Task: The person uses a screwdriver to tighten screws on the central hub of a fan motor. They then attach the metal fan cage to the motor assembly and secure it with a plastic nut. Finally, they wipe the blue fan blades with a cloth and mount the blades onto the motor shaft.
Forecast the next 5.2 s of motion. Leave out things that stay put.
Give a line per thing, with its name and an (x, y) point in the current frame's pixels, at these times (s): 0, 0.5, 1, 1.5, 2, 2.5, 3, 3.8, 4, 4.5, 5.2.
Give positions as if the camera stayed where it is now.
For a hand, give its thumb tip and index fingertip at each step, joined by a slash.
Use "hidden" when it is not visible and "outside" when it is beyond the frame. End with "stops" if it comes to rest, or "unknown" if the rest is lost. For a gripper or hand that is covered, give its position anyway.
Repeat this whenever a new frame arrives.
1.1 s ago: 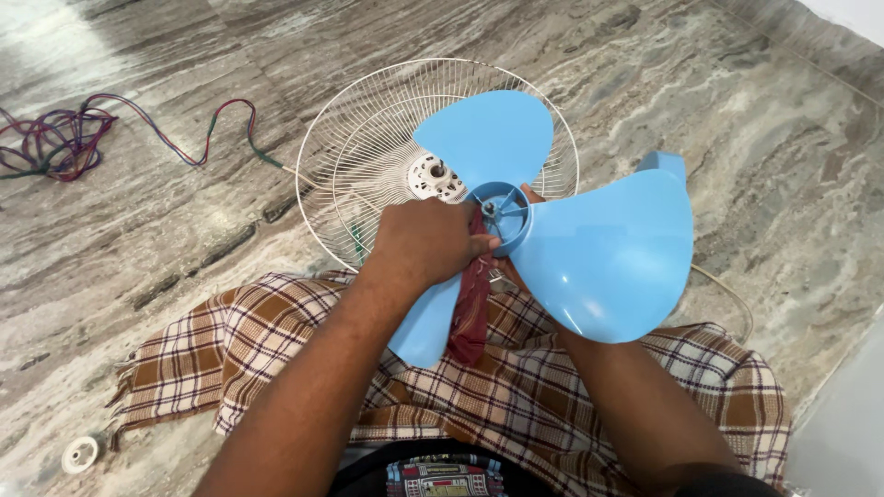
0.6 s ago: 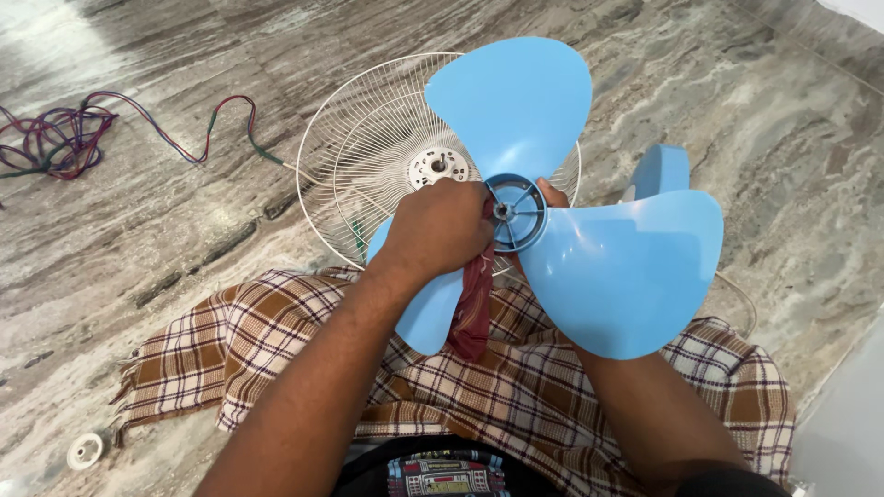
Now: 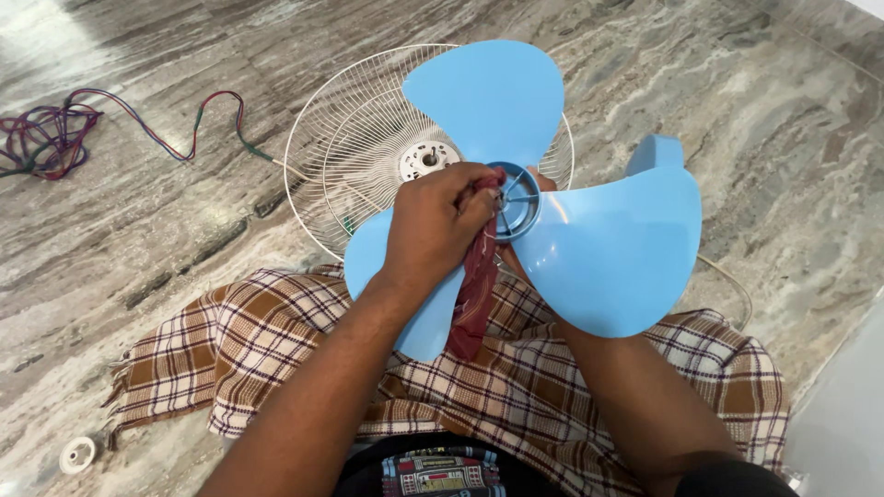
blue three-blade fan propeller: (504, 202) (518, 178) (515, 178) (554, 159) (558, 160) (558, 161) (616, 146) (570, 179) (560, 187) (564, 183) (594, 167)
maroon cloth: (475, 287) (477, 282) (454, 256) (446, 267) (501, 240) (482, 296) (392, 255) (451, 228) (442, 216) (451, 238) (432, 248)
left hand: (489, 191)/(493, 177) (500, 204)/(497, 175) (556, 288)/(562, 240) (535, 288)/(549, 270) (513, 250)/(534, 227) (468, 261)/(486, 248) (295, 189)/(306, 183) (524, 267)/(536, 247) (514, 240)/(522, 222) (518, 284)/(526, 270) (489, 298)/(486, 284)
right hand: (547, 169)/(498, 184) (557, 171)/(509, 184) (569, 153)/(508, 163) (612, 140)/(558, 138) (607, 143)/(542, 146) (608, 138)/(550, 147) (675, 120)/(616, 113) (628, 136)/(577, 132) (624, 141)/(577, 135) (636, 144)/(593, 130) (648, 136)/(607, 119)

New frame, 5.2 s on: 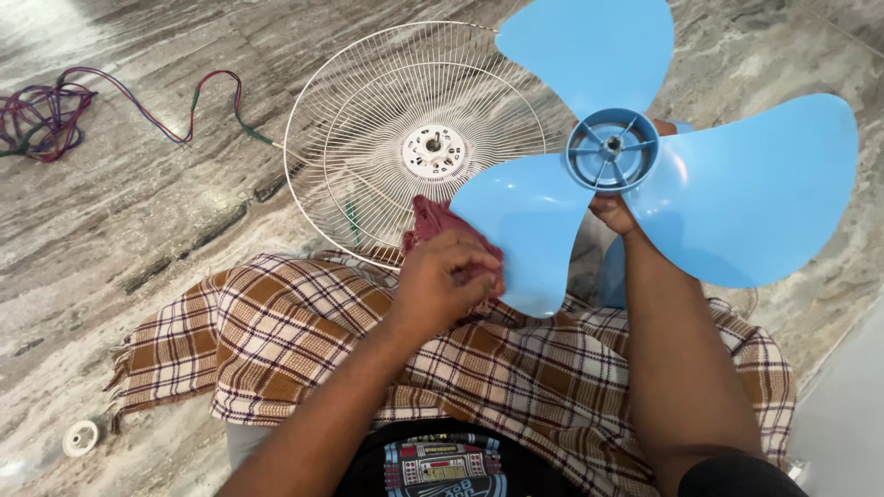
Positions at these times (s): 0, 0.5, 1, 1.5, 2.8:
blue three-blade fan propeller: (612, 150) (612, 168) (604, 227) (589, 245) (627, 124)
maroon cloth: (442, 229) (465, 270) (505, 236) (514, 223) (547, 245)
left hand: (499, 283)/(496, 268) (450, 231)/(456, 220) (501, 220)/(516, 183) (515, 224)/(521, 175) (560, 235)/(576, 208)
right hand: (672, 119)/(629, 100) (662, 115)/(614, 103) (642, 145)/(591, 139) (635, 151)/(584, 141) (701, 104)/(643, 83)

